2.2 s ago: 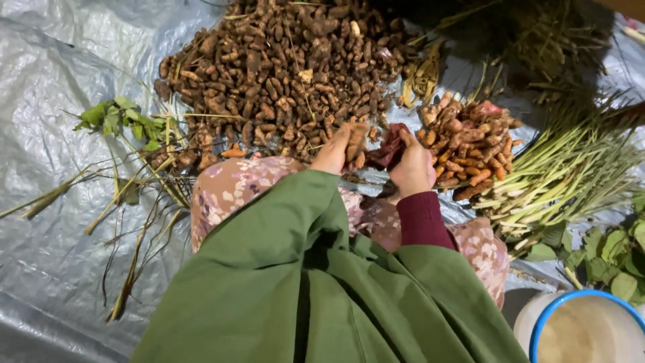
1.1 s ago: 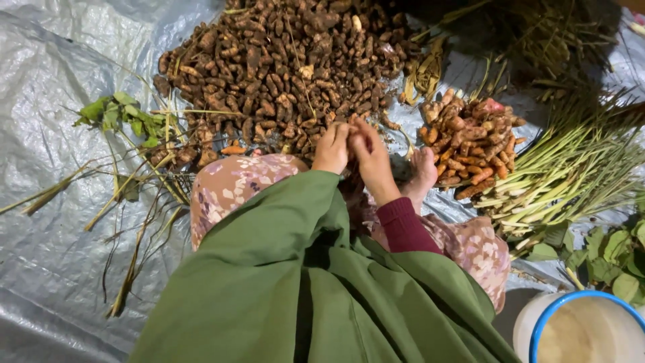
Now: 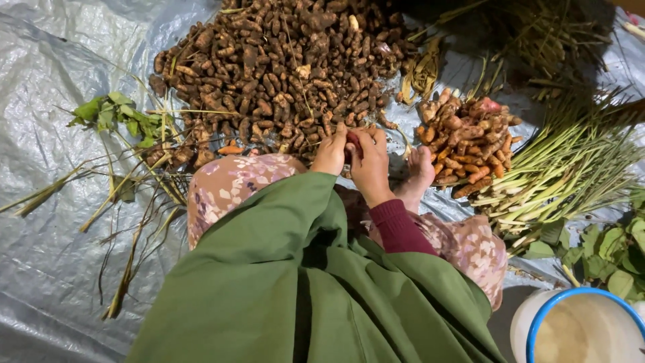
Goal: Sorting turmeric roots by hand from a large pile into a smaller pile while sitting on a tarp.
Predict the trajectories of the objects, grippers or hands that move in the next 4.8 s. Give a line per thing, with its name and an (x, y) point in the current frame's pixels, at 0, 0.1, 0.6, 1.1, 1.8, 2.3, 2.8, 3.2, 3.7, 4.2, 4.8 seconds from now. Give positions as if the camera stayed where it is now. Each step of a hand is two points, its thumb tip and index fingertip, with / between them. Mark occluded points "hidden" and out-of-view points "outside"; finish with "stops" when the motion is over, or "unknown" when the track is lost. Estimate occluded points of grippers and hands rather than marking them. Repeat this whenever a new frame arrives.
dark red cloth: (353, 144) (363, 141) (359, 139) (387, 149) (346, 145) (382, 152) (361, 163) (375, 166) (363, 162) (385, 150) (352, 175)
turmeric root: hidden hidden hidden (352, 142) (354, 155) (355, 167) (351, 151) (359, 162) (344, 142) (351, 139) (347, 130)
left hand: (341, 125)/(356, 143) (344, 127)/(354, 137) (341, 123)/(351, 138) (350, 125)/(356, 127) (333, 122)/(352, 147) (345, 126)/(352, 175) (358, 144)/(352, 117) (372, 158)/(356, 112) (349, 136)/(347, 113) (340, 119)/(361, 121) (351, 122)/(355, 128)
right hand: (347, 144)/(349, 132) (363, 133)/(363, 131) (344, 142)/(354, 124) (419, 118)/(398, 119) (344, 148)/(341, 129) (394, 124)/(386, 125) (355, 150)/(354, 137) (371, 135)/(369, 134) (353, 155)/(354, 140) (404, 115)/(396, 114) (359, 140)/(357, 121)

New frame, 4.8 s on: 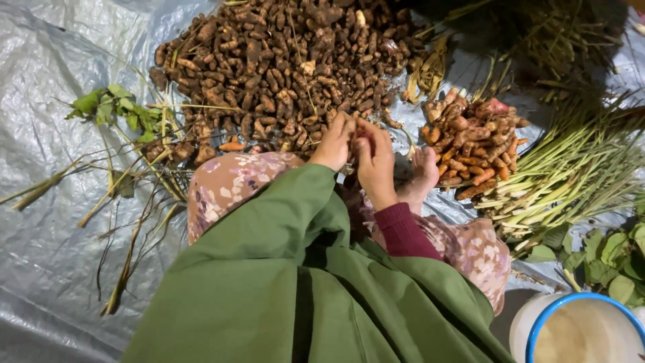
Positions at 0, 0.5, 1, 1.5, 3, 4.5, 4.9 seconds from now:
dark red cloth: (353, 173) (386, 143) (348, 133) (389, 136) (392, 143) (371, 152) (378, 161)
turmeric root: (349, 128) (360, 133) (346, 114) (360, 132) (368, 134) (363, 145) (365, 133)
left hand: (353, 120)/(357, 126) (361, 121)/(362, 127) (349, 124)/(343, 112) (365, 140)/(360, 125) (367, 135)/(368, 118) (367, 151)/(368, 141) (355, 133)/(355, 124)
right hand: (360, 138)/(359, 119) (407, 127)/(402, 124) (351, 140)/(349, 119) (416, 125)/(406, 116) (416, 114)/(418, 96) (373, 130)/(372, 127) (379, 132)/(382, 110)

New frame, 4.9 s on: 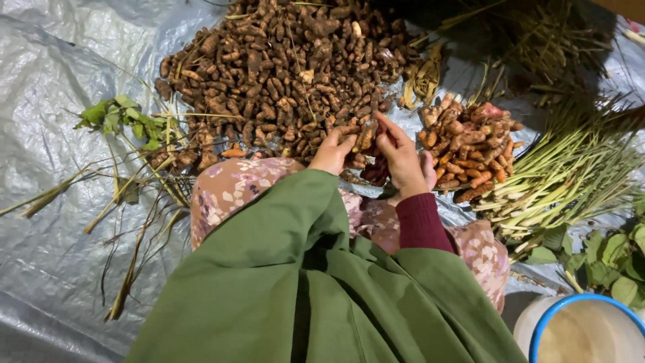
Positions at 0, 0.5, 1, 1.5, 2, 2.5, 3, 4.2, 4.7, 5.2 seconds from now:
dark red cloth: (377, 163) (349, 154) (353, 163) (374, 155) (385, 151) (360, 159) (388, 144) (344, 157) (371, 161) (380, 172)
turmeric root: (364, 137) (341, 129) (348, 131) (355, 132) (360, 147) (359, 139) (351, 133) (335, 134) (351, 146) (369, 155)
left hand: (354, 137)/(354, 128) (345, 127)/(341, 133) (352, 129)/(359, 132) (354, 129)/(359, 126) (349, 130)/(367, 130) (358, 134)/(362, 134) (355, 125)/(353, 112) (337, 131)/(329, 125) (346, 133)/(351, 130) (355, 155)/(360, 136)
right hand: (377, 135)/(379, 114) (343, 159)/(344, 139) (355, 142)/(353, 125) (392, 127)/(375, 113) (411, 128)/(397, 128) (367, 134)/(361, 125) (413, 125)/(406, 118) (344, 148)/(342, 130) (390, 127)/(378, 119) (375, 146)/(380, 144)

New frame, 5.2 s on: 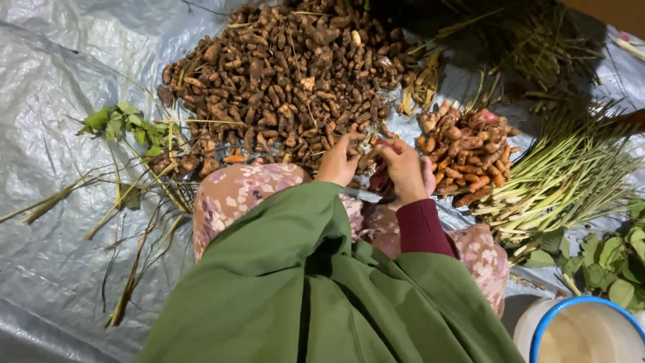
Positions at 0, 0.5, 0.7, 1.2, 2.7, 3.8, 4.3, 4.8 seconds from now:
dark red cloth: (381, 173) (427, 163) (429, 162) (442, 148) (368, 159) (386, 143) (375, 161) (372, 158)
turmeric root: (370, 156) (448, 141) (452, 140) hidden hidden hidden hidden hidden
turmeric root: hidden hidden hidden hidden (356, 140) (357, 129) (373, 144) (369, 144)
left hand: (357, 156)/(361, 137) (361, 168)/(357, 160) (332, 147)/(330, 142) (324, 128)/(330, 121) (349, 128)/(353, 138) (357, 131)/(355, 123) (373, 149)/(374, 144) (374, 154)/(373, 140)
right hand: (377, 148)/(381, 145) (437, 140)/(449, 135) (445, 143)/(453, 140) (479, 127)/(474, 126) (371, 137)/(369, 132) (414, 124)/(404, 102) (387, 128)/(379, 126) (381, 129)/(377, 127)

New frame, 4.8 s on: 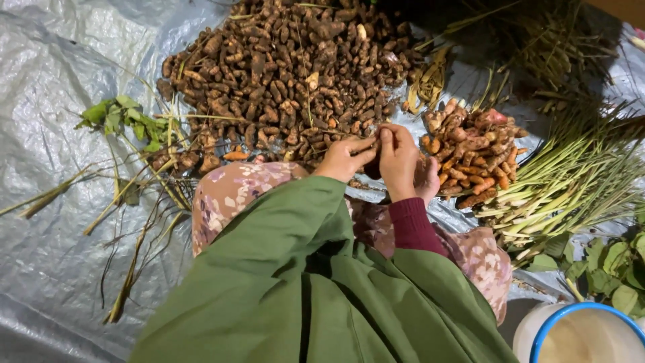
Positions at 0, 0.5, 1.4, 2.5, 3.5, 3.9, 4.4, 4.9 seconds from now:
dark red cloth: (374, 159) (379, 157) (392, 148) (373, 144) (372, 164) (367, 160) (382, 161) (381, 160)
turmeric root: (371, 145) (375, 145) (373, 138) (329, 107) (374, 147) (360, 141) (383, 148) (379, 145)
left hand: (376, 155)/(375, 141) (372, 154)/(368, 144) (372, 149)/(372, 131) (338, 113)/(327, 97) (374, 156)/(373, 140) (367, 141)/(364, 136) (379, 156)/(383, 143) (376, 152)/(380, 141)
right hand: (384, 130)/(379, 128) (380, 133)/(378, 130) (417, 127)/(410, 124) (384, 146)/(393, 147) (387, 134)/(384, 131) (366, 143)/(364, 127) (394, 131)/(392, 128) (393, 129)/(388, 130)

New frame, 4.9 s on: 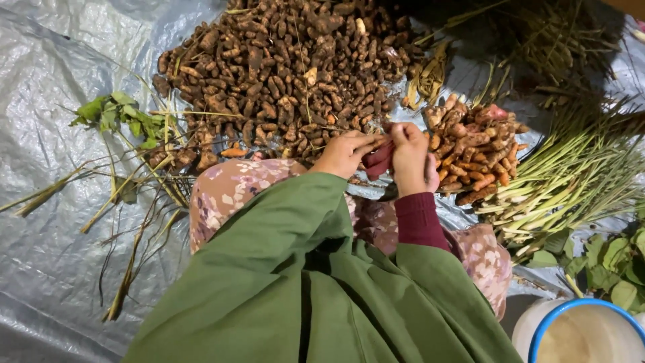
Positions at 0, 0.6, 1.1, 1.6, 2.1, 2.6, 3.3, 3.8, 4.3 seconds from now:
dark red cloth: (379, 157) (359, 159) (357, 155) (388, 146) (367, 157) (375, 149) (377, 154) (379, 154) (371, 153)
turmeric root: (377, 142) (367, 127) (360, 132) (371, 130) (369, 138) (362, 134) (375, 138) (376, 140) (365, 139)
left hand: (373, 149)/(378, 138) (363, 132)/(366, 121) (360, 134)/(361, 132) (366, 137)/(365, 130) (369, 141)/(369, 133) (362, 137)/(367, 133) (371, 146)/(372, 139) (371, 150)/(375, 139) (362, 139)/(365, 136)
right hand: (391, 126)/(386, 127) (357, 140)/(364, 133) (360, 132)/(364, 124) (406, 123)/(404, 114) (375, 132)/(373, 126) (371, 137)/(377, 122) (391, 126)/(388, 118) (392, 126)/(391, 122) (363, 138)/(367, 125)

